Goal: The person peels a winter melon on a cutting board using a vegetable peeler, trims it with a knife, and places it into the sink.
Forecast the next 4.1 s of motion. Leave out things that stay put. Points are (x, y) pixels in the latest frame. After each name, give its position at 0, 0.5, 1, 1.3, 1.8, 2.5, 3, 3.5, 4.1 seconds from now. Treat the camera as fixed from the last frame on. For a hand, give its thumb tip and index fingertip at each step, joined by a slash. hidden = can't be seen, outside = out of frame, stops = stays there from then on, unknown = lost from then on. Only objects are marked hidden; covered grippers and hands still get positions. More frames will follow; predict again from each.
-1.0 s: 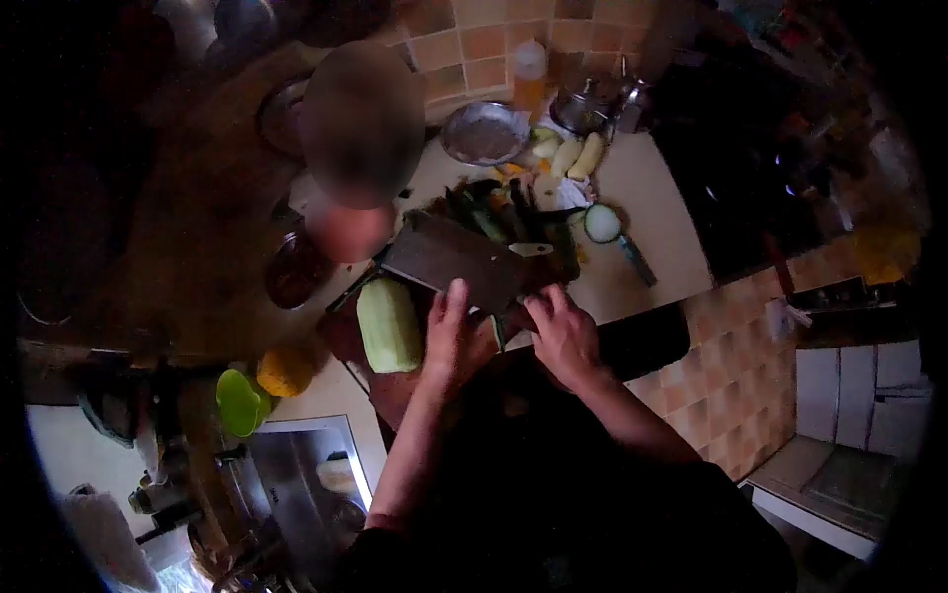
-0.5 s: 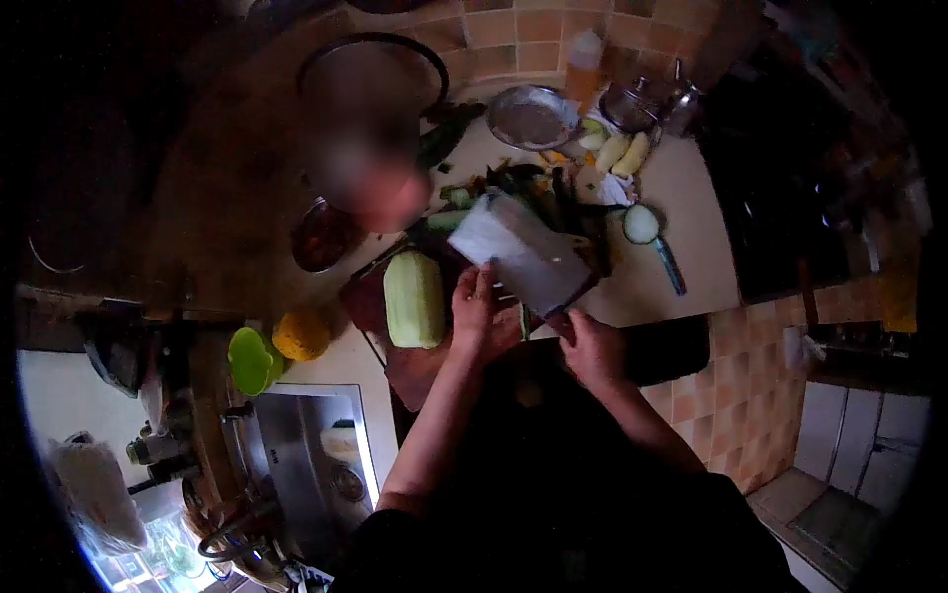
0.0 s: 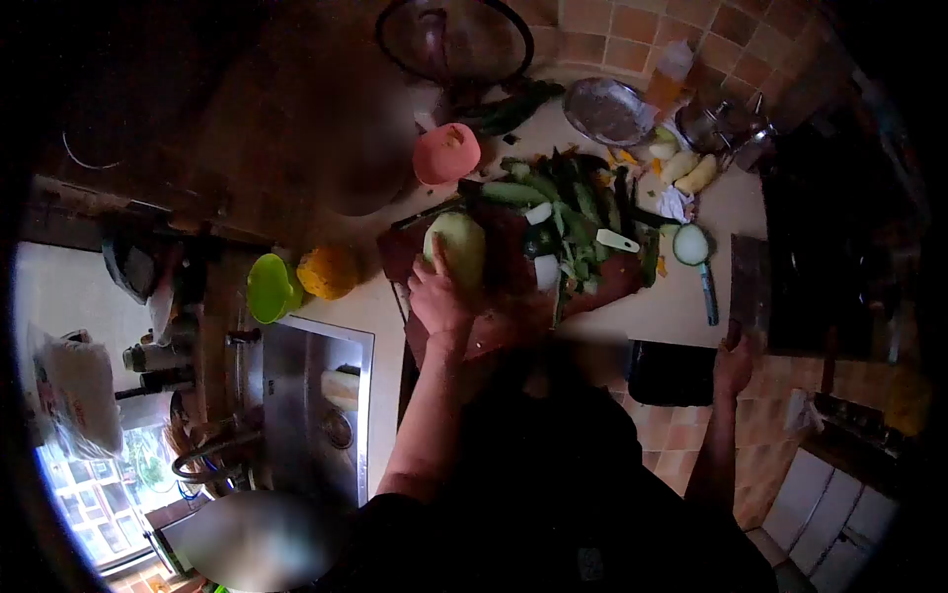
peeled winter melon half: (455, 252) (430, 282) (406, 311) (335, 424) (336, 430) (355, 417) stops
pale green vegetable peeler: (615, 240) (615, 240) (615, 240) (615, 240) (611, 236) (546, 286) (526, 293) (326, 391) (332, 418)
left hand: (472, 285)/(433, 237) (467, 284)/(421, 243) (386, 332)/(415, 311) (314, 463)/(329, 414) (328, 430)/(332, 429) (320, 415)/(312, 413) (327, 416)/(327, 409) (330, 408)/(356, 393) (324, 413)/(333, 417)
right hand: (726, 337)/(740, 332) (721, 332)/(736, 320) (589, 299)/(590, 285) (585, 312)/(581, 302) (615, 254)/(608, 219) (539, 280)/(540, 267) (527, 285)/(511, 285) (344, 402)/(344, 387) (514, 362)/(514, 348)

